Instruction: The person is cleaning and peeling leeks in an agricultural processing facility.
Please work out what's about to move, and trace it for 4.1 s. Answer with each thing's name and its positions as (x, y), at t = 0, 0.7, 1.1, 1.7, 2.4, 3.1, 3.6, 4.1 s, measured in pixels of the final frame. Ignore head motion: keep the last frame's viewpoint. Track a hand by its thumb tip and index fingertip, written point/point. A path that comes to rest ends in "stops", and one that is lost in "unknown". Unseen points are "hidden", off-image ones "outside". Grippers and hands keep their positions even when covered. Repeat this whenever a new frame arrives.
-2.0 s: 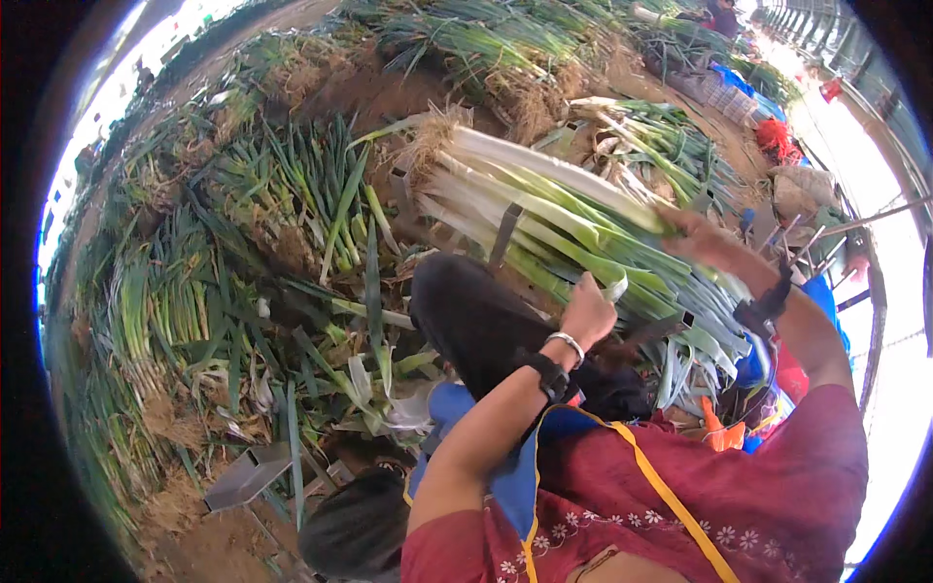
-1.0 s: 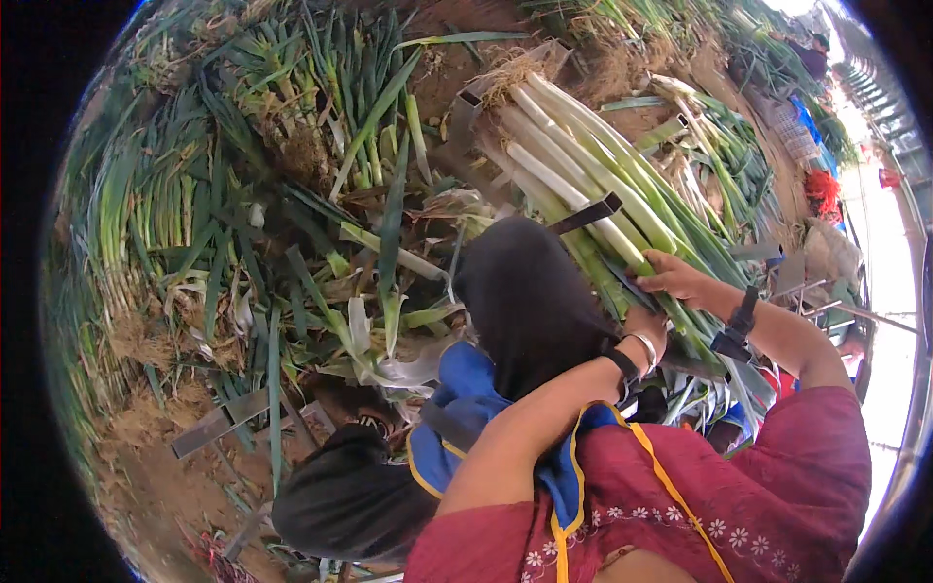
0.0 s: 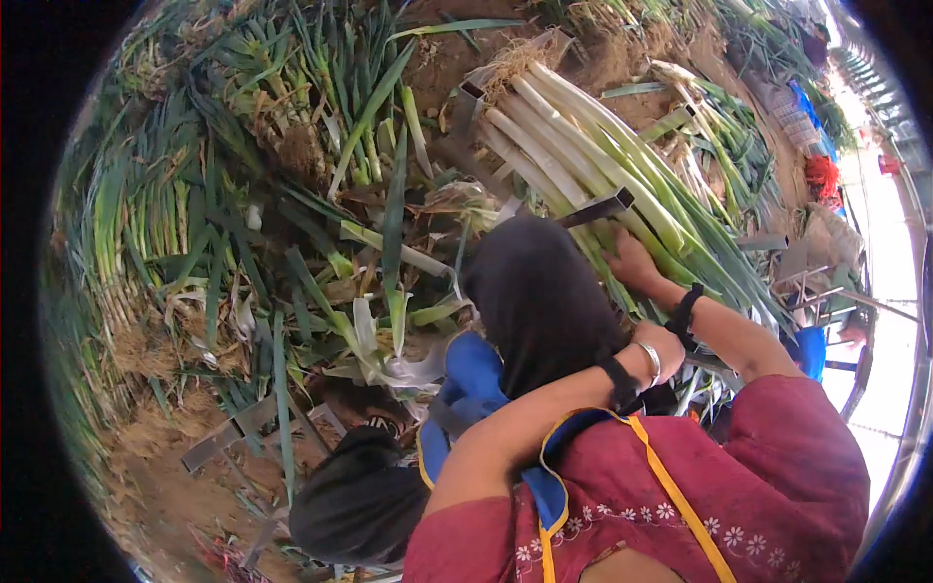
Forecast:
left hand: (663, 371)/(660, 365) (519, 158)/(535, 152) (525, 150)/(531, 149) (511, 146)/(522, 146) (506, 162)/(520, 147) (504, 147)/(534, 129) (507, 138)/(531, 128) (483, 173)/(500, 125)
right hand: (601, 257)/(613, 226) (599, 262)/(606, 236) (601, 266)/(605, 251) (588, 259)/(585, 255) (614, 226)/(610, 196) (600, 236)/(598, 212) (602, 238)/(593, 209) (609, 242)/(600, 211)

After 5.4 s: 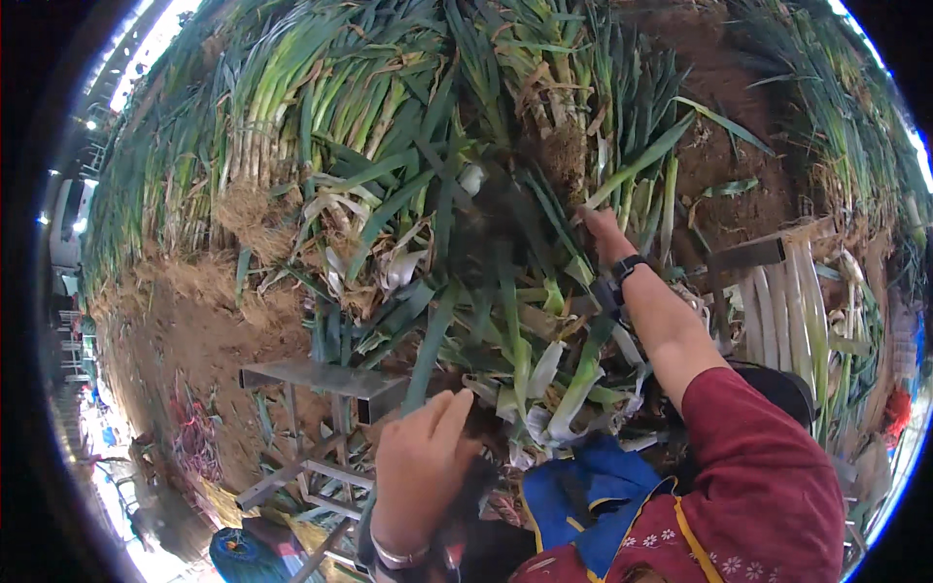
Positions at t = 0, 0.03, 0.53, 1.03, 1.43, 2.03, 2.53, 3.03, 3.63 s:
long loose green leek leaf: (641, 160) (628, 164) (603, 191) (476, 265) (476, 265) (476, 265) hidden hidden hidden
large leek with green leaves: (601, 131) (601, 131) (601, 131) (601, 131) (600, 142) (602, 143) (619, 403) (638, 453) (621, 402)
left hand: (473, 449)/(461, 400) (470, 452)/(458, 404) (483, 449)/(479, 394) (481, 449)/(477, 395) (485, 447)/(482, 395) (497, 443)/(495, 392) (461, 306)/(459, 284) (604, 302)/(608, 311) (619, 321)/(617, 299)
right hand: (574, 211)/(579, 211) (567, 214)/(572, 216) (525, 265)/(519, 251) (573, 219)/(581, 210) (576, 222)/(574, 220) (584, 195)/(565, 200) (578, 395)/(557, 353) (605, 536)/(599, 491) (647, 404)/(646, 381)

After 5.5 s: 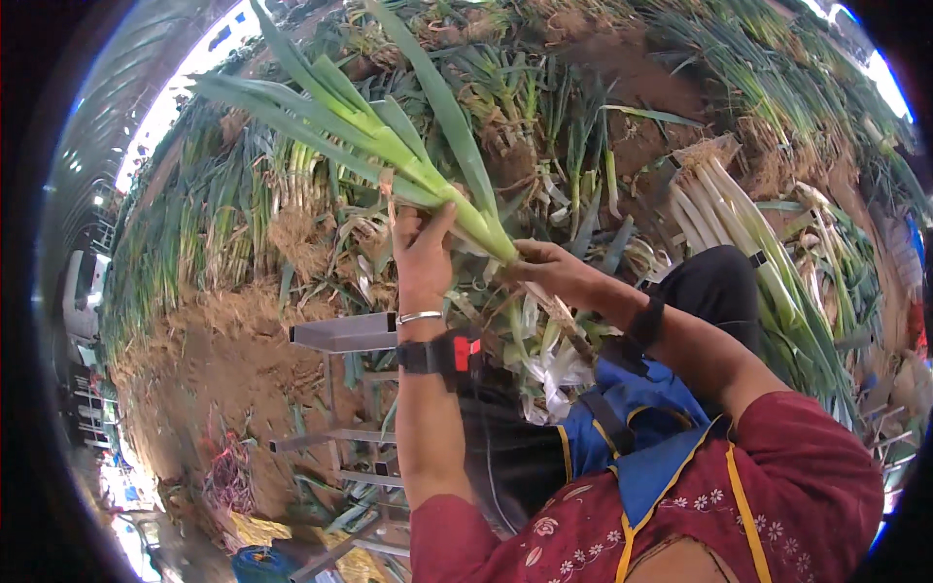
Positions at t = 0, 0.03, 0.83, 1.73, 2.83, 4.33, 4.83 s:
large leek with green leaves: (474, 223) (475, 223) (481, 230) (367, 259) (349, 267) (486, 208) (436, 237)
left hand: (450, 206)/(439, 183) (452, 207)/(442, 183) (470, 211)/(464, 187) (292, 243)/(285, 228) (290, 273)/(272, 229) (399, 207)/(393, 241) (415, 209)/(418, 195)
right hand: (506, 274)/(497, 268) (506, 271)/(497, 265) (508, 224)/(496, 208) (626, 334)/(626, 321) (491, 306)/(491, 292) (490, 228)/(469, 218) (455, 237)/(445, 228)

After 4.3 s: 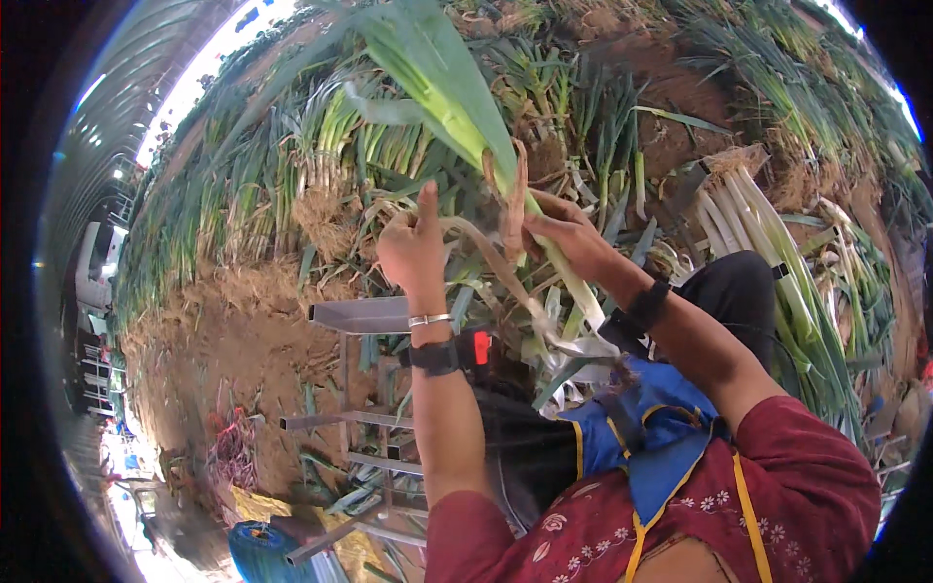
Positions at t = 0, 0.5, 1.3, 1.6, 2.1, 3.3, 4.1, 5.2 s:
large leek with green leaves: (522, 197) (469, 222) (467, 250) (439, 244) (426, 256) (422, 257) (420, 250) (407, 262)
left hand: (433, 190)/(424, 224) (450, 193)/(453, 179) (440, 212)/(431, 196) (404, 216)/(400, 200) (354, 225)/(360, 220) (350, 221)/(355, 208) (362, 215)/(354, 207) (321, 244)/(328, 232)
right hand: (525, 217)/(503, 205) (489, 223)/(478, 215) (629, 100)/(610, 102) (523, 272)/(515, 266) (516, 303)/(519, 269) (490, 276)/(488, 254) (488, 262)/(489, 249) (516, 245)/(521, 242)

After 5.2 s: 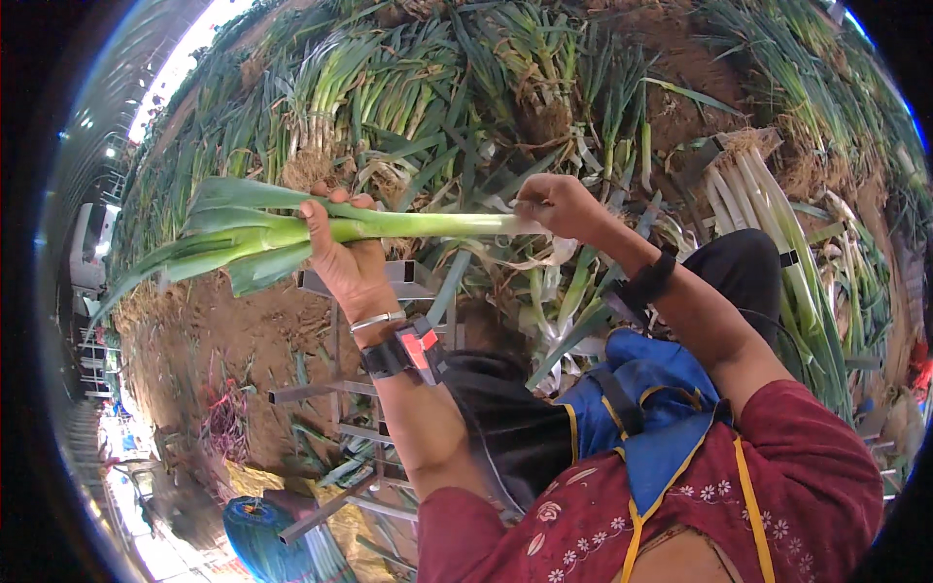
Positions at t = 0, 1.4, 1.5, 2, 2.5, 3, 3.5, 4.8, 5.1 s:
large leek with green leaves: (401, 224) (397, 216) (396, 222) (366, 211) (403, 200) (410, 198) (411, 203) (470, 249) (469, 258)
left hand: (307, 206)/(315, 193) (246, 272)/(257, 262) (248, 272)/(261, 263) (244, 274)/(266, 259) (278, 249)/(301, 239) (325, 234)/(323, 236) (326, 238)/(319, 225) (434, 197)/(456, 191) (426, 205)/(439, 210)
right hand: (518, 209)/(523, 206) (572, 157)/(566, 128) (585, 157)/(569, 144) (602, 176)/(611, 149) (488, 157)/(476, 167) (498, 166)/(493, 170) (508, 177)/(500, 185) (465, 245)/(449, 203) (480, 262)/(462, 218)

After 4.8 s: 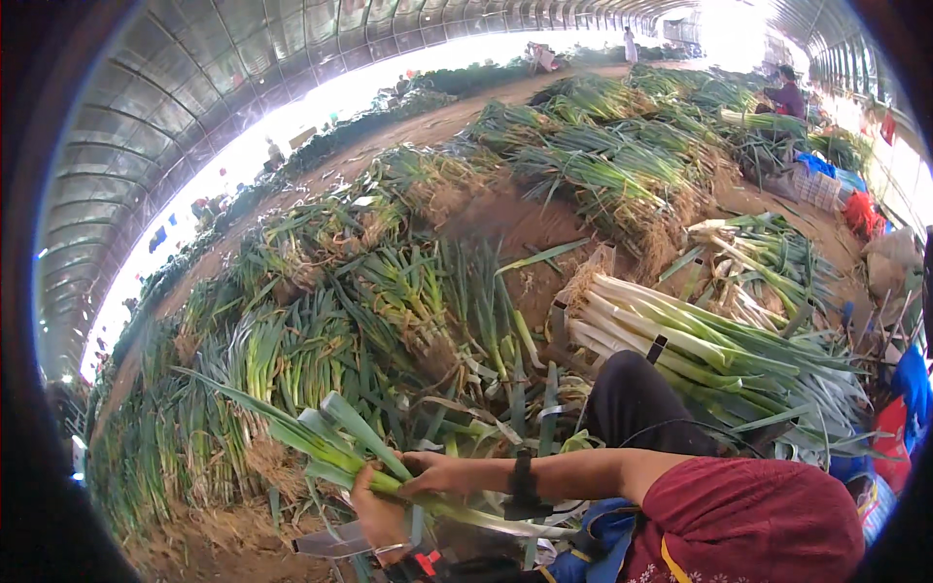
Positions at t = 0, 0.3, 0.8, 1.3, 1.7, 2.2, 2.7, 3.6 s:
large leek with green leaves: (408, 493) (410, 499) (413, 496) (424, 495) (406, 512) (368, 534) (367, 520) (357, 508)
left hand: (367, 466)/(381, 456) (364, 473)/(375, 473) (374, 465)/(383, 468) (373, 456)/(385, 468) (334, 471)/(348, 482) (267, 511)/(291, 524) (254, 541)/(272, 548) (254, 552)/(272, 555)
right hand: (401, 492)/(380, 466) (415, 500)/(392, 474) (435, 506)/(400, 475) (459, 498)/(435, 485) (489, 494)/(472, 488) (509, 381)/(495, 374) (582, 240)/(569, 238) (471, 413)/(454, 390)

